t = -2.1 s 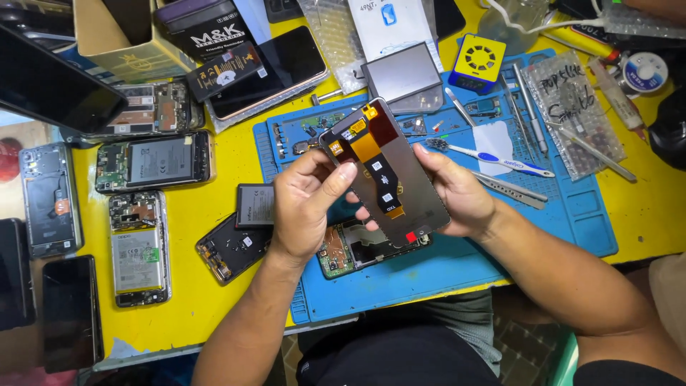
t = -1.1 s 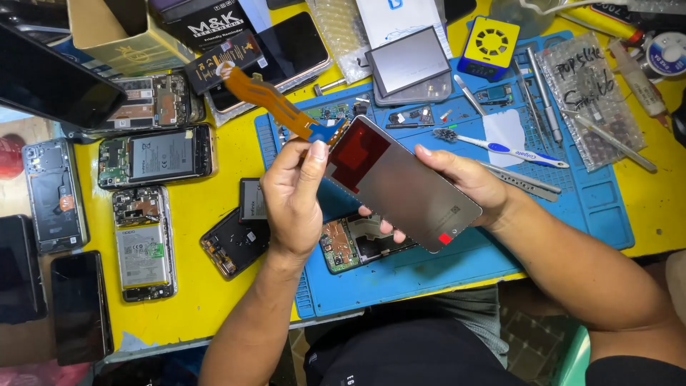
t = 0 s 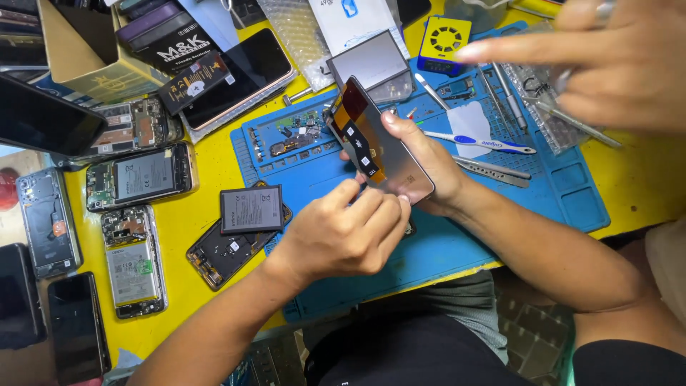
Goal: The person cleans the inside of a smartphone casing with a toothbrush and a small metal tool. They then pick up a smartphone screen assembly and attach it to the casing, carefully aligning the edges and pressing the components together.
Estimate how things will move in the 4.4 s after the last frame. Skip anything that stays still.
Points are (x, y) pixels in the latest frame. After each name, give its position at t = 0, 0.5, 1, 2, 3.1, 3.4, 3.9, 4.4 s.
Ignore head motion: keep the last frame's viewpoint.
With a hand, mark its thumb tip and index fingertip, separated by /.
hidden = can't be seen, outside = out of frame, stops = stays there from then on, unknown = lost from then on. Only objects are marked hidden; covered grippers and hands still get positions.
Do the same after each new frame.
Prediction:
smartphone screen assembly with flex cable: (384, 145) (423, 100) (452, 127) (372, 182) (410, 207) (422, 205) (416, 216) (415, 225)
smartphone casing with circuit boards: (407, 228) (407, 228) (361, 225) (314, 223) (303, 235) (300, 235) (309, 242) (304, 247)
left hand: (403, 207)/(399, 206) (331, 147)/(329, 152) (393, 247)/(376, 195) (360, 240)/(341, 151) (364, 265)/(350, 177) (363, 266)/(345, 178) (369, 277)/(358, 186) (368, 283)/(356, 189)
right hand: (381, 114)/(348, 147) (437, 74)/(387, 67) (466, 169)/(454, 101) (394, 239)/(382, 149) (433, 246)/(422, 189) (438, 245)/(432, 188) (434, 250)/(419, 207) (434, 256)/(414, 211)

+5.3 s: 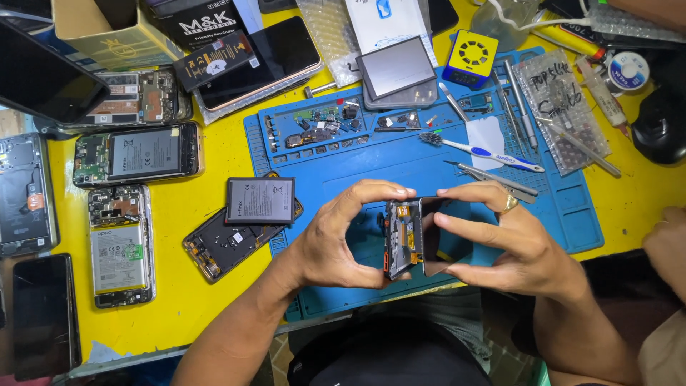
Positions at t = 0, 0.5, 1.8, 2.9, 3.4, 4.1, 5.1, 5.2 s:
smartphone screen assembly with flex cable: (437, 236) (418, 240) (415, 231) (381, 253) (358, 251) (363, 268) (393, 253) (409, 238)
smartphone casing with circuit boards: (400, 238) (399, 243) (411, 231) (381, 253) (358, 253) (363, 265) (393, 251) (406, 236)
left hand: (404, 277)/(399, 195) (413, 280)/(408, 200) (398, 264)/(387, 200) (354, 273)/(358, 240) (300, 275)/(299, 248) (306, 299)/(303, 272) (346, 304)/(349, 281) (357, 299)/(365, 277)
right hand: (448, 267)/(441, 220) (430, 271)/(426, 227) (420, 254)/(405, 229) (396, 278)/(393, 250) (415, 265)/(402, 226) (420, 261)/(411, 228) (438, 226)/(447, 201) (439, 212)/(459, 198)

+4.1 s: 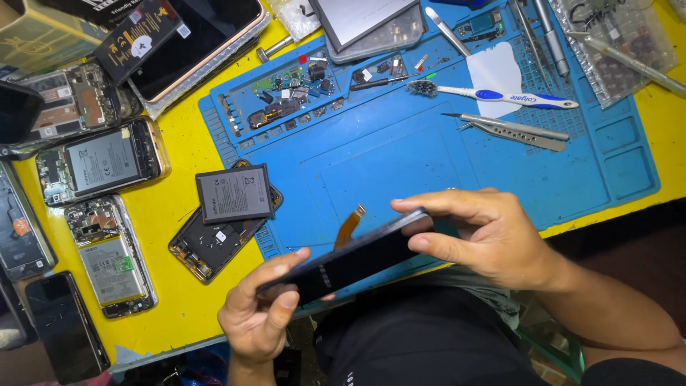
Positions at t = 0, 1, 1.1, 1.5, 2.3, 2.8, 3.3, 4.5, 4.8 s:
smartphone screen assembly with flex cable: (348, 259) (375, 244) (393, 224) (368, 199) (358, 202) (331, 222) (343, 245) (402, 245) (411, 239)
smartphone casing with circuit boards: (348, 256) (375, 241) (389, 222) (365, 195) (355, 199) (324, 219) (332, 242) (402, 243) (413, 233)
left hand: (292, 297)/(286, 268) (329, 307)/(326, 284) (335, 306)/(340, 281) (377, 275)/(399, 247) (330, 274)/(394, 214) (326, 290)/(364, 218) (341, 324)/(379, 240) (331, 244)/(336, 221) (353, 260)/(363, 232)
right hand: (413, 246)/(399, 207) (431, 203)/(439, 171) (431, 185)/(455, 165) (393, 222)/(385, 166) (382, 230)/(363, 160) (402, 260)/(401, 224) (402, 302)/(400, 271) (449, 220)/(447, 187) (455, 211)/(458, 175)

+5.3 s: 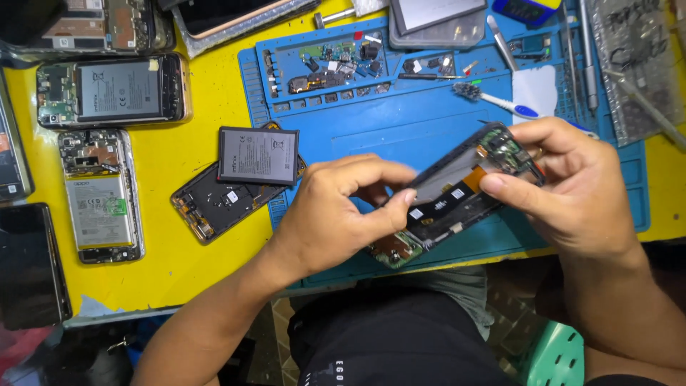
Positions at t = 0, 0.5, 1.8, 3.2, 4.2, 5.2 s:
smartphone screen assembly with flex cable: (450, 199) (407, 155) (393, 185) (420, 176) (417, 180) (418, 182)
smartphone casing with circuit boards: (452, 196) (407, 155) (386, 190) (420, 176) (417, 180) (416, 183)
left hand: (411, 197)/(416, 188) (386, 138)/(395, 105) (387, 164)/(399, 146) (400, 164)/(396, 161) (398, 160)/(409, 126) (398, 163)/(407, 136)
right hand: (484, 183)/(496, 147) (436, 120)/(459, 92) (410, 146)/(410, 128) (444, 151)/(448, 110) (431, 150)/(429, 148) (427, 158)/(440, 137)

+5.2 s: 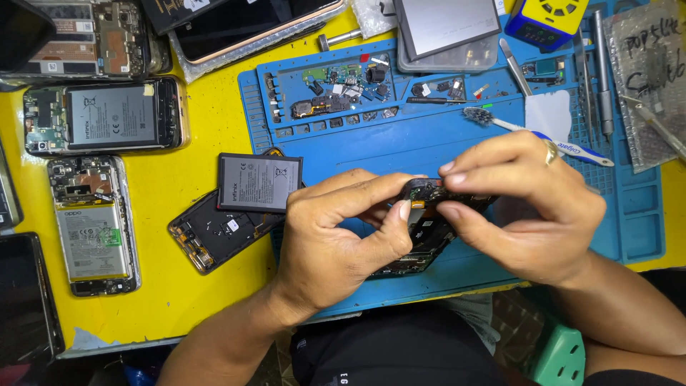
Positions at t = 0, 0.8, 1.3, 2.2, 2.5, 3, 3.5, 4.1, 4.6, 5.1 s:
smartphone screen assembly with flex cable: (431, 227) (474, 219) (479, 225) (482, 228) (487, 233) (489, 235) (491, 235) (494, 243) stops
smartphone casing with circuit boards: (429, 227) (473, 223) (479, 229) (482, 231) (486, 237) (488, 238) (491, 239) (494, 247) stops
left hand: (410, 207)/(420, 179) (429, 237)/(443, 213) (436, 244)/(450, 223) (450, 242)/(454, 226) (451, 250)/(460, 231) (450, 250)/(462, 232) (449, 252)/(461, 234) (450, 262)/(465, 240) (460, 258)/(463, 241) (453, 253)/(464, 241)
right hand: (440, 198)/(455, 179) (458, 233)/(469, 214) (462, 239)/(475, 225) (471, 243)/(476, 228) (472, 246)/(482, 233) (471, 247)/(480, 235) (475, 250)/(480, 236) (478, 255)/(487, 246) (471, 256)/(484, 244) (479, 259)/(483, 247)

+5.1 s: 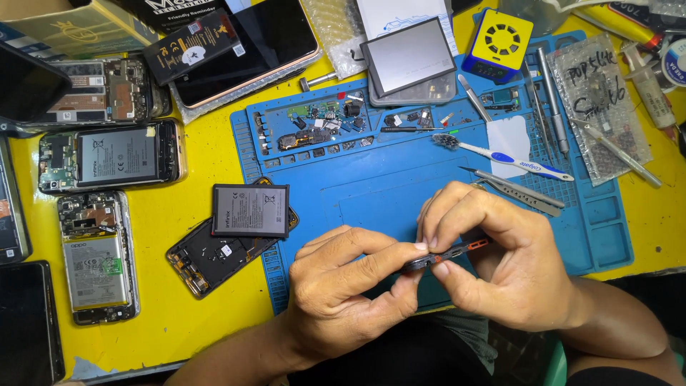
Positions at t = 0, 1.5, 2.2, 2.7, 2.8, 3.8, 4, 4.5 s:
smartphone screen assembly with flex cable: (446, 251) (445, 249) (444, 248) (420, 229) (407, 248) (384, 259) (386, 257) (390, 251)
smartphone casing with circuit boards: (446, 254) (445, 253) (444, 251) (418, 236) (405, 252) (382, 262) (386, 257) (390, 251)
left hand: (417, 262)/(422, 251) (421, 263)/(423, 249) (418, 262)/(421, 248) (400, 241)/(402, 219) (389, 235)/(392, 198) (374, 226)/(383, 208) (376, 225)/(382, 212) (382, 224)/(390, 210)
right hand: (435, 265)/(439, 255) (426, 262)/(440, 250) (426, 263)/(436, 250) (420, 235)/(419, 214) (423, 218)/(425, 198) (406, 227)/(409, 212) (406, 231)/(410, 217) (409, 231)/(413, 216)

